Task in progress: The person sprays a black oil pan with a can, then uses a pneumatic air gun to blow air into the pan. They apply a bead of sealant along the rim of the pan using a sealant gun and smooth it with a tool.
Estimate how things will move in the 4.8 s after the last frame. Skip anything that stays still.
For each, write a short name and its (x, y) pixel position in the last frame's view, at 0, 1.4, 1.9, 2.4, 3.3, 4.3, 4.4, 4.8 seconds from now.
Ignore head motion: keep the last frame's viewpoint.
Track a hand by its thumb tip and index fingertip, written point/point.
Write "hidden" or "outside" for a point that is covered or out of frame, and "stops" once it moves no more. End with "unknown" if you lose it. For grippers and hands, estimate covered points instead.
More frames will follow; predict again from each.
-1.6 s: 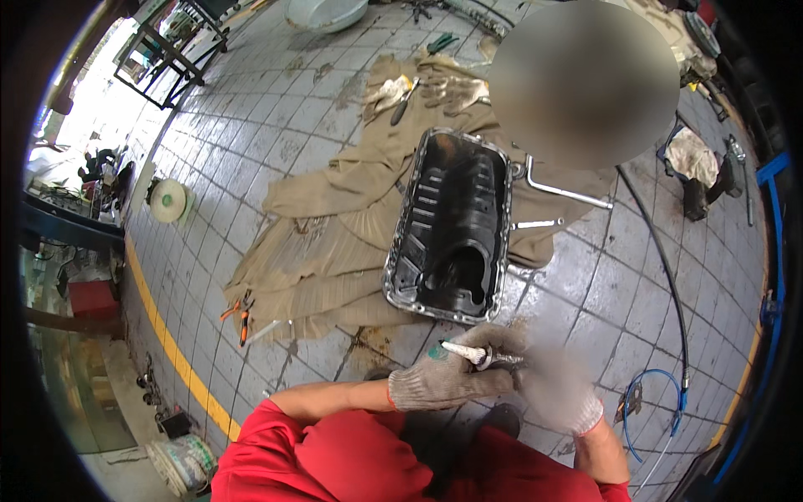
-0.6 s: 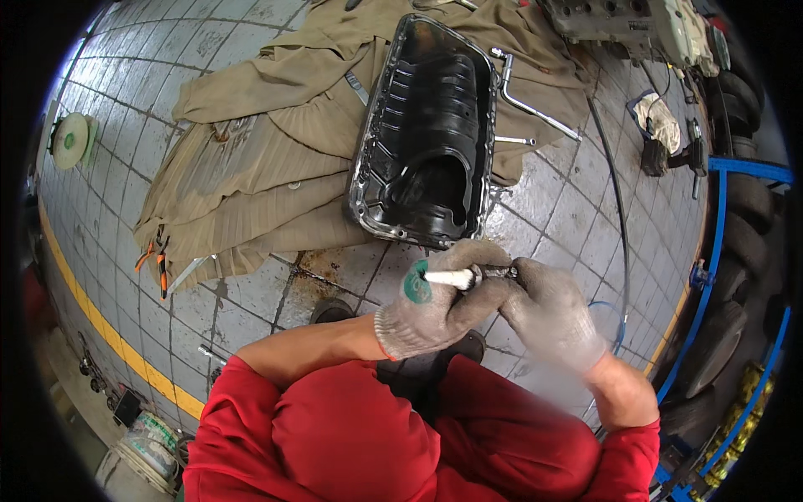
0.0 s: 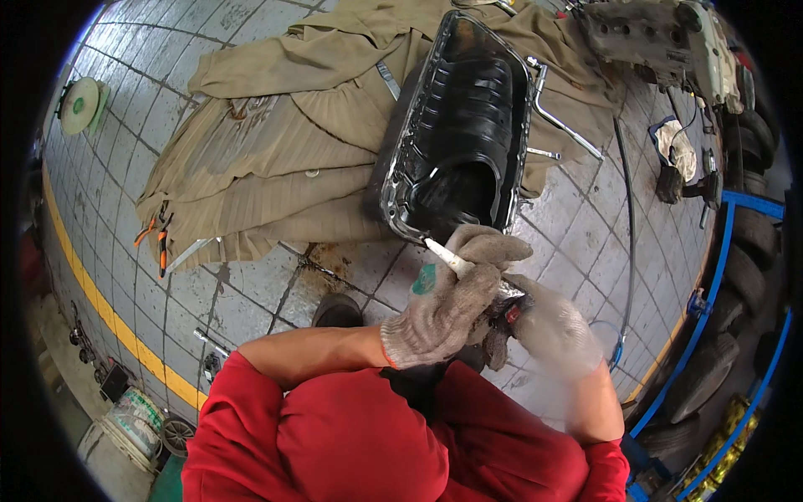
sealant tube with white nozzle: (484, 281) (468, 223) (460, 225) (461, 227) (459, 227) (456, 235) stops
left hand: (496, 276)/(517, 249) (443, 201)/(499, 218) (439, 199)/(499, 215) (442, 205)/(497, 215) (442, 202)/(499, 216) (441, 212)/(492, 219) (444, 216)/(492, 221) (462, 231)/(495, 223)
right hand: (510, 313)/(489, 273) (464, 240)/(478, 221) (458, 245)/(471, 224) (457, 249)/(470, 230) (456, 243)/(467, 230) (455, 249)/(465, 247) (455, 250)/(465, 247) (451, 255)/(465, 242)

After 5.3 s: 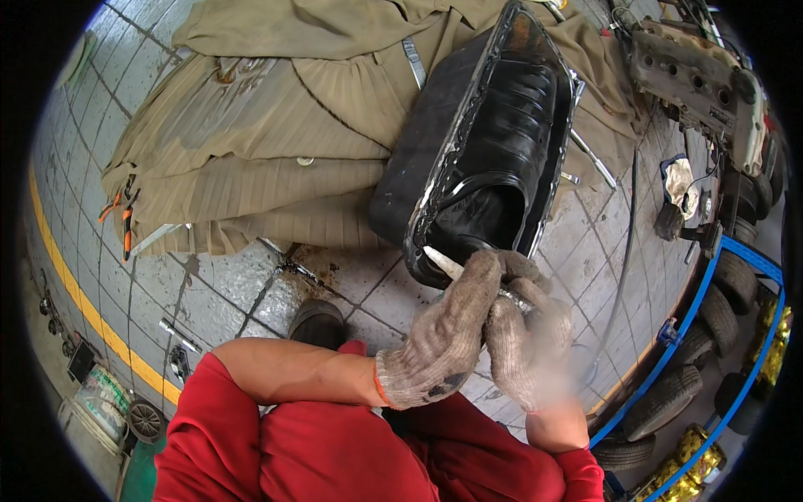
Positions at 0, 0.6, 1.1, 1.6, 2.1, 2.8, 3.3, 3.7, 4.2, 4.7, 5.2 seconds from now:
sealant tube with white nozzle: (484, 285) (483, 287) (481, 295) (480, 300) (480, 302) (481, 305) (482, 308) (484, 309) (485, 312) (480, 312) (478, 314)
left hand: (472, 258)/(522, 273) (485, 289)/(503, 280) (477, 288)/(504, 284) (483, 304)/(506, 292) (478, 305)/(503, 292) (490, 319)/(503, 298) (500, 324)/(512, 294) (486, 332)/(502, 298) (485, 312)/(505, 301) (498, 324)/(494, 310) (510, 317)/(503, 314)
right hand: (479, 304)/(490, 295) (477, 308)/(490, 298) (475, 318)/(487, 308) (474, 324)/(497, 295) (468, 329)/(497, 292) (471, 328)/(496, 293) (471, 329)/(496, 297) (475, 332)/(496, 305) (478, 330)/(498, 301) (466, 345)/(471, 323) (472, 337)/(487, 325)

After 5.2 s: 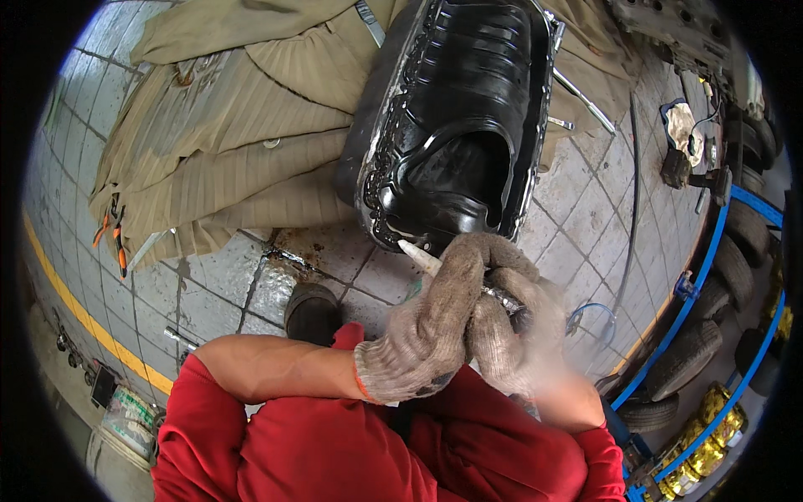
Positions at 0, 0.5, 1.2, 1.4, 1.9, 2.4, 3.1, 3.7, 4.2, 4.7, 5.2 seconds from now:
sealant tube with white nozzle: (467, 280) (472, 282) (475, 283) (476, 284) (479, 286) (478, 284) (484, 281) (485, 286) (484, 296) stops
left hand: (504, 280)/(497, 277) (509, 260)/(496, 262) (490, 290)/(483, 268) (488, 294)/(484, 268) (482, 296)/(494, 273) (473, 327)/(485, 277) (487, 293)/(496, 261) (488, 306)/(491, 269) (481, 317)/(490, 271) (483, 327)/(488, 283) (495, 304)/(482, 292)
right hand: (463, 306)/(477, 292) (467, 309)/(469, 286) (468, 310)/(488, 265) (470, 308)/(490, 267) (472, 311)/(492, 272) (470, 313)/(484, 275) (476, 306)/(502, 267) (477, 309)/(504, 276) (473, 326)/(479, 304) (491, 313)/(484, 289) (488, 316)/(483, 292)

